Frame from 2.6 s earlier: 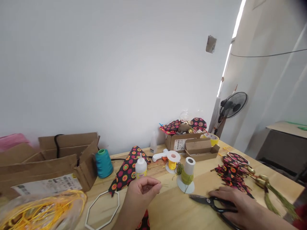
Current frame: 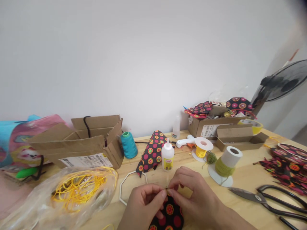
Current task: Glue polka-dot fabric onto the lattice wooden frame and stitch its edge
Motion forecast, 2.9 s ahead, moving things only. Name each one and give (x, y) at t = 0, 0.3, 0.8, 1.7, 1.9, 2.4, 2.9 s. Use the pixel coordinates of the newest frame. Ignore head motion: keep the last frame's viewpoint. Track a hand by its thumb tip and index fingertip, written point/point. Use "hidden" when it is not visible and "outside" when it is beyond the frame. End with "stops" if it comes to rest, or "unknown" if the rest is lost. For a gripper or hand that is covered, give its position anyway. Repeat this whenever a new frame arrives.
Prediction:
white glue bottle with yellow label: (167, 157) (167, 157) (167, 157) (167, 157) (167, 157) (167, 157) (166, 177)
short piece of green thread: (166, 189) (167, 192) (167, 194) (165, 185) (162, 185) (154, 179) hidden
left hand: (167, 190)/(168, 199) (169, 193)/(169, 200) (170, 196)/(170, 202) (170, 191)/(173, 199) (162, 185)/(163, 190) (154, 179)/(157, 180) (148, 181)/(151, 178)
right hand: (172, 189)/(171, 195) (170, 193)/(170, 194) (169, 195)/(167, 196) (164, 188)/(165, 193) (165, 188)/(164, 187) (174, 165)/(175, 155) (161, 179)/(154, 162)

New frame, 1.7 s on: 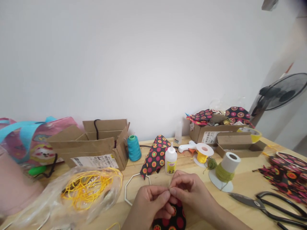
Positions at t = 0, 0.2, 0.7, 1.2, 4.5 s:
white glue bottle with yellow label: (171, 160) (171, 160) (171, 160) (172, 177) (180, 164)
frame covered in polka-dot fabric: (171, 217) (171, 217) (171, 217) (171, 217) (171, 206)
short piece of green thread: (170, 186) (167, 186) (159, 180) hidden hidden
left hand: (175, 191)/(177, 200) (167, 185)/(168, 191) (160, 180)/(161, 181) (155, 180)/(157, 178) (162, 206)/(165, 207)
right hand: (169, 188)/(170, 193) (170, 189)/(168, 189) (177, 168)/(178, 159) (166, 179)/(160, 164) (180, 153)/(176, 159)

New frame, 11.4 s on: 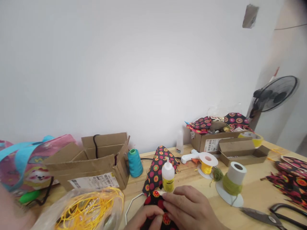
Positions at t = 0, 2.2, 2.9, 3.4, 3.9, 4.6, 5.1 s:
frame covered in polka-dot fabric: (161, 211) (162, 222) (163, 219) (162, 224) (163, 225) (163, 228) (162, 225)
short piece of green thread: hidden hidden (161, 196) (158, 201) (159, 203) (156, 205) (149, 201)
right hand: (167, 208)/(164, 204) (166, 210)/(158, 204) (168, 209)/(157, 206) (167, 209)/(160, 212) (170, 210)/(159, 212) (172, 208)/(164, 208) (167, 184)/(166, 174)

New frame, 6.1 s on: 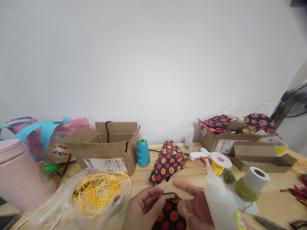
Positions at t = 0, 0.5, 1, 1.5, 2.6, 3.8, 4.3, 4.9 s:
white glue bottle with yellow label: (223, 206) (201, 192) (217, 186) (213, 176) (205, 220) (202, 221) (207, 219) (200, 221)
frame covered in polka-dot fabric: (169, 214) (168, 207) (168, 209) (171, 215) (168, 215) stops
left hand: (167, 196)/(164, 192) (162, 191)/(160, 190) (164, 191)/(161, 189) (169, 194)/(165, 191) stops
right hand: (200, 186)/(174, 189) (203, 172)/(192, 157) (212, 188)/(194, 161) (192, 180)/(196, 167) (183, 227)/(184, 196) (183, 223)/(185, 197) (182, 223)/(185, 195) (180, 229)/(182, 198)

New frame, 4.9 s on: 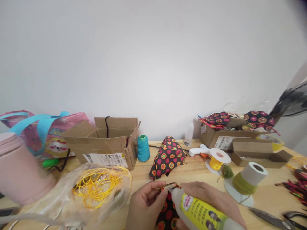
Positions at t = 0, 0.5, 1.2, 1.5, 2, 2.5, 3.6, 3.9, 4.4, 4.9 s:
white glue bottle with yellow label: (202, 213) (197, 189) (193, 171) (198, 162) stops
frame covered in polka-dot fabric: (168, 208) (170, 206) (172, 213) (173, 220) (175, 217) (178, 220) (178, 218) (177, 216) (176, 218) (178, 221)
short piece of green thread: (161, 187) (158, 187) (158, 192) (162, 192) (168, 192) (175, 193) (177, 198) (175, 194) (178, 195) (175, 198)
left hand: (171, 188)/(168, 185) (168, 187)/(165, 185) (170, 194)/(166, 190) (171, 200)/(171, 193) (175, 200)/(173, 195) (174, 201)/(172, 194) (173, 196)/(174, 194) (172, 193)/(173, 194) (172, 197)/(172, 193) (175, 200)/(176, 194)

